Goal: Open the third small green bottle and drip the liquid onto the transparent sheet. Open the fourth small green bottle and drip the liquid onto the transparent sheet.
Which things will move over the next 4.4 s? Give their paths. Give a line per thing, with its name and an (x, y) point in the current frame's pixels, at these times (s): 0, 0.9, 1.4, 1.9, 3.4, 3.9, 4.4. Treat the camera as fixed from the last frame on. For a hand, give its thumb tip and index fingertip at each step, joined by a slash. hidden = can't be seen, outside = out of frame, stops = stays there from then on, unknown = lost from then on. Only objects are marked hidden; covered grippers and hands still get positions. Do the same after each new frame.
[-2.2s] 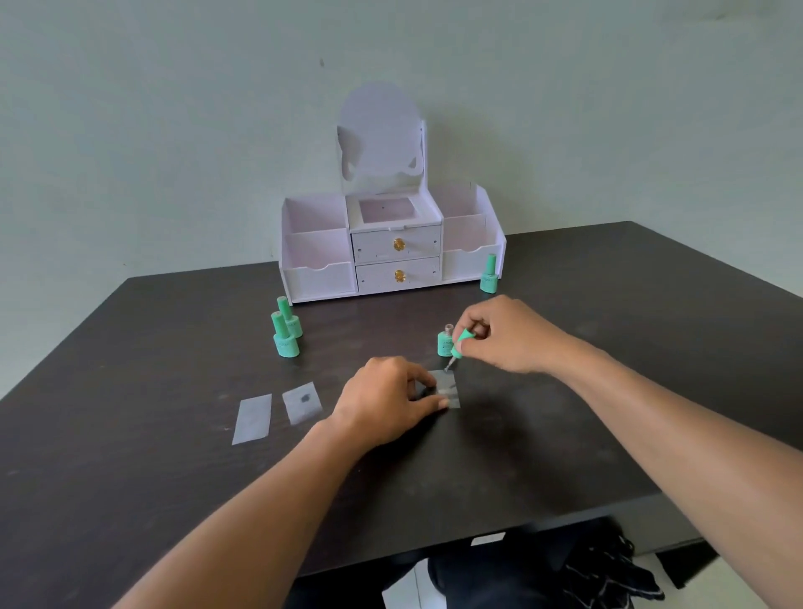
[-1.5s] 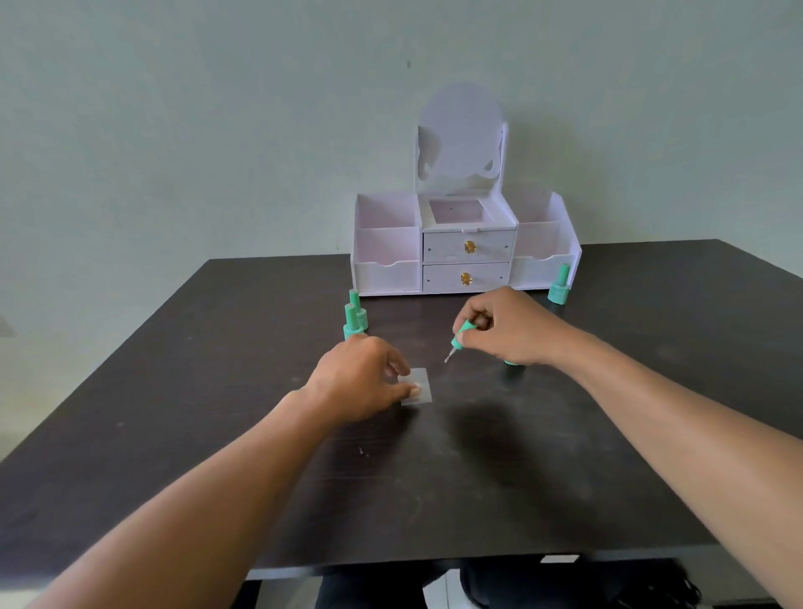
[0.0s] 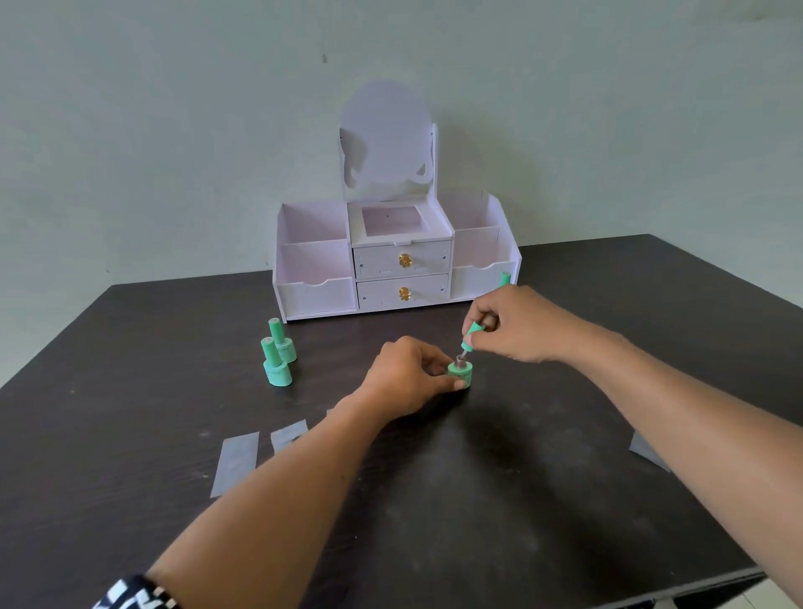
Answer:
small green bottle: (460, 373) (461, 374) (462, 375) (462, 376) (329, 340) (310, 352) (311, 349)
green cap with brush: (472, 338) (460, 359) (461, 359) (463, 352) (328, 321) (307, 331) (306, 329)
left hand: (461, 381)/(455, 366) (459, 382)/(453, 365) (462, 381)/(455, 364) (462, 382)/(453, 367) (287, 331)/(291, 329) (265, 335)/(269, 335) (286, 320)/(288, 323)
right hand: (469, 337)/(465, 340) (437, 336)/(488, 351) (441, 332)/(487, 351) (441, 339)/(472, 347) (316, 307)/(339, 306) (292, 322)/(314, 317) (311, 311)/(330, 312)

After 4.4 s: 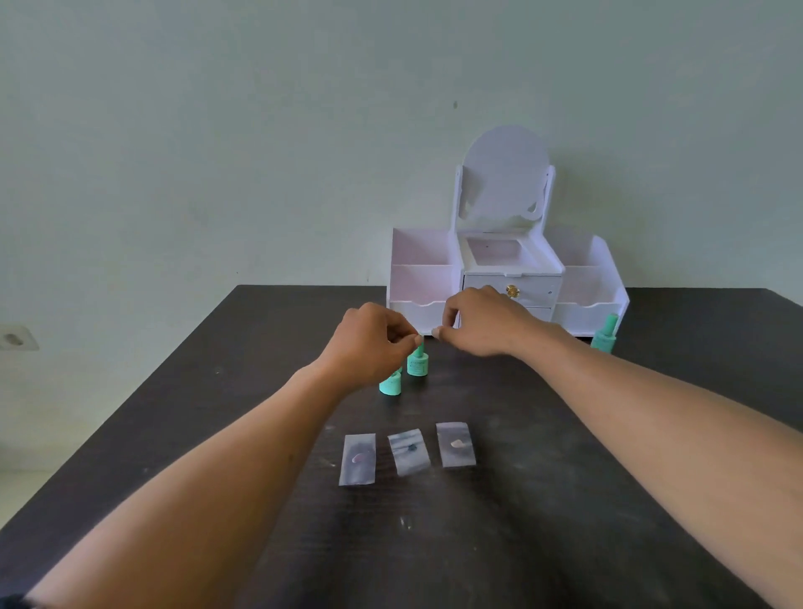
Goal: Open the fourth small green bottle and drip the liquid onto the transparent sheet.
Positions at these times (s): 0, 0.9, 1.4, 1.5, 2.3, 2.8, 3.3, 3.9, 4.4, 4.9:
small green bottle: (604, 343) (607, 341) (616, 376) (615, 396) (600, 434) stops
green cap with brush: (610, 324) (612, 322) (621, 352) (620, 371) (611, 411) (615, 411) (613, 409) (630, 379) (693, 379) outside
left hand: (416, 335)/(415, 338) (578, 345)/(577, 347) (587, 385)/(580, 377) (594, 414)/(576, 392) (606, 444)/(592, 423) (607, 445)/(588, 429) (610, 446)/(588, 430) (607, 448)/(590, 419) (610, 422)/(588, 392) (774, 502)/(775, 481)
right hand: (433, 330)/(447, 332) (605, 325)/(607, 323) (615, 352)/(614, 353) (613, 370)/(612, 371) (604, 414)/(616, 412) (596, 414)/(611, 405) (601, 422)/(591, 394) (630, 375)/(616, 380) (688, 379)/(679, 383) outside

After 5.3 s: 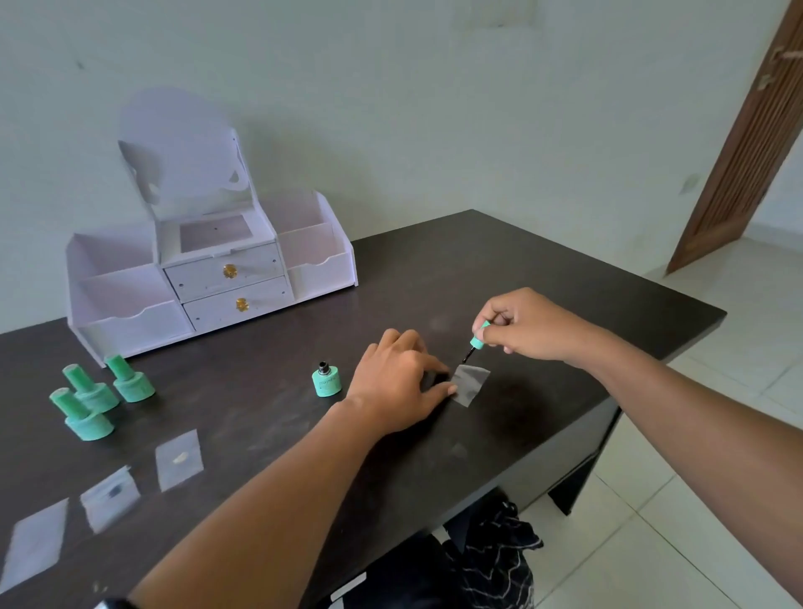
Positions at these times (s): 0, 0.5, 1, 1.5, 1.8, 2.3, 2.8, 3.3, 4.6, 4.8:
green cap with brush: (482, 335) (473, 342) (456, 357) (462, 350) (444, 355) (311, 372) (258, 359) (254, 360) (327, 335) (326, 338)
small transparent sheet: (469, 384) (450, 390) (445, 387) (443, 389) (430, 413) (272, 458) (205, 440) (200, 439) (189, 433) (189, 433)
left hand: (455, 383)/(450, 365) (440, 391)/(445, 365) (440, 392)/(433, 363) (441, 394)/(431, 363) (429, 419)/(418, 385) (281, 462)/(267, 436) (218, 434)/(214, 408) (210, 432)/(210, 405) (328, 387)/(317, 365) (326, 387)/(317, 359)
right hand: (483, 334)/(476, 339) (475, 337)/(468, 343) (459, 351)/(453, 358) (463, 344)/(457, 351) (444, 348)/(438, 357) (312, 362)/(305, 374) (257, 351)/(250, 363) (252, 353)/(245, 365) (328, 330)/(321, 340) (328, 336)/(322, 344)

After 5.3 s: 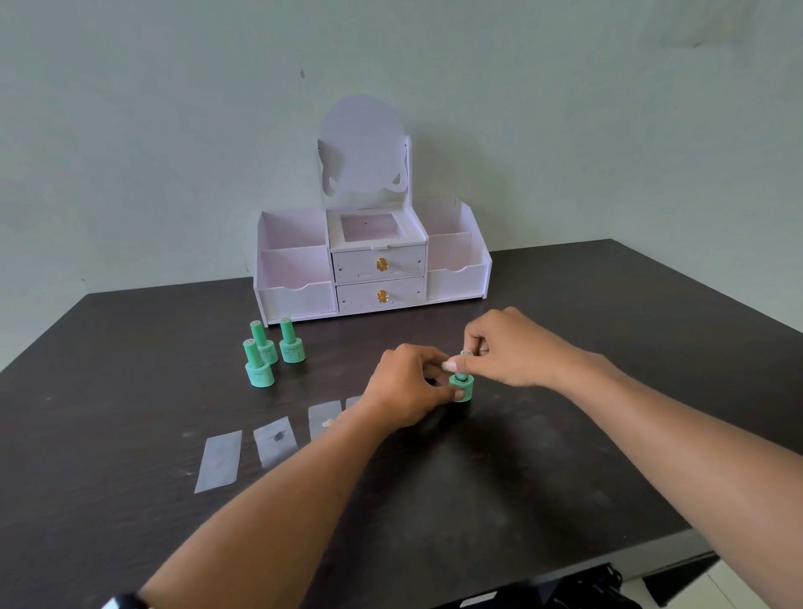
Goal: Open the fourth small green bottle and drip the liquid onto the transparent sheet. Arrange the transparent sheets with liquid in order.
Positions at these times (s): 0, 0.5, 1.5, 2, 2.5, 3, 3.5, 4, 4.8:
small green bottle: (462, 388) (462, 388) (461, 389) (458, 388) (423, 352) (288, 362) (289, 371) stops
green cap with brush: (464, 363) (464, 369) (462, 365) (459, 364) (426, 327) (287, 340) (286, 349) stops
left hand: (459, 393)/(453, 366) (461, 394)/(452, 366) (459, 392)/(453, 369) (456, 397)/(454, 368) (423, 363)/(408, 320) (253, 352)/(245, 337) (245, 365)/(238, 349) (220, 398)/(215, 379) (208, 470)/(209, 431)
right hand: (445, 363)/(472, 366) (438, 337)/(488, 357) (445, 353)/(471, 358) (450, 361)/(464, 363) (417, 323)/(434, 327) (280, 334)/(293, 332) (275, 348)/(290, 340) (279, 336)/(285, 331) (255, 460)/(259, 425)

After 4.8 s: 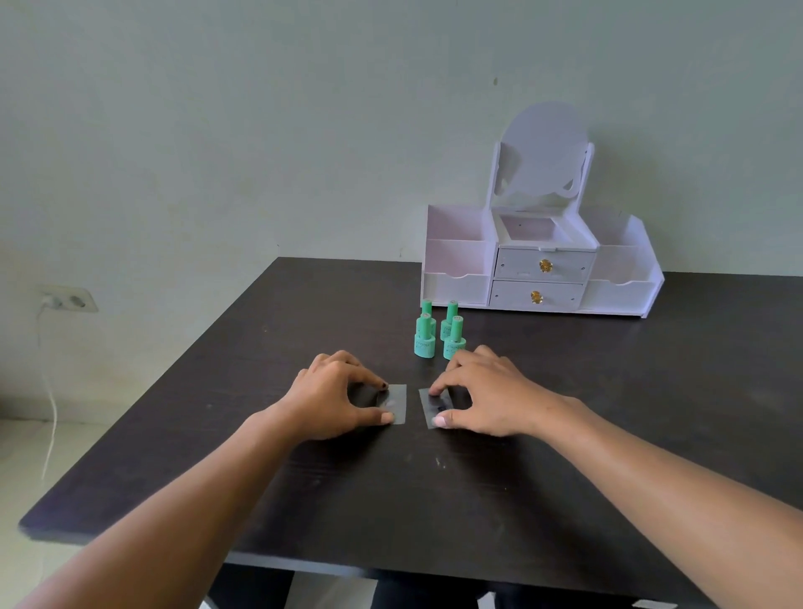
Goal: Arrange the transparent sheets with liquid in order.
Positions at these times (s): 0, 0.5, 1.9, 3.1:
small transparent sheet: (391, 403) (351, 381) (353, 380) hidden
small transparent sheet: (434, 407) (384, 381) (381, 378) hidden
small transparent sheet: hidden hidden (487, 401) (433, 390)
small transparent sheet: (520, 396) (520, 396) (516, 402) (466, 385)
left hand: (392, 413)/(387, 383) (351, 390)/(349, 362) (492, 411)/(480, 376) (421, 371)/(422, 356)
right hand: (429, 416)/(427, 389) (374, 388)/(381, 363) (515, 414)/(510, 386) (457, 385)/(455, 360)

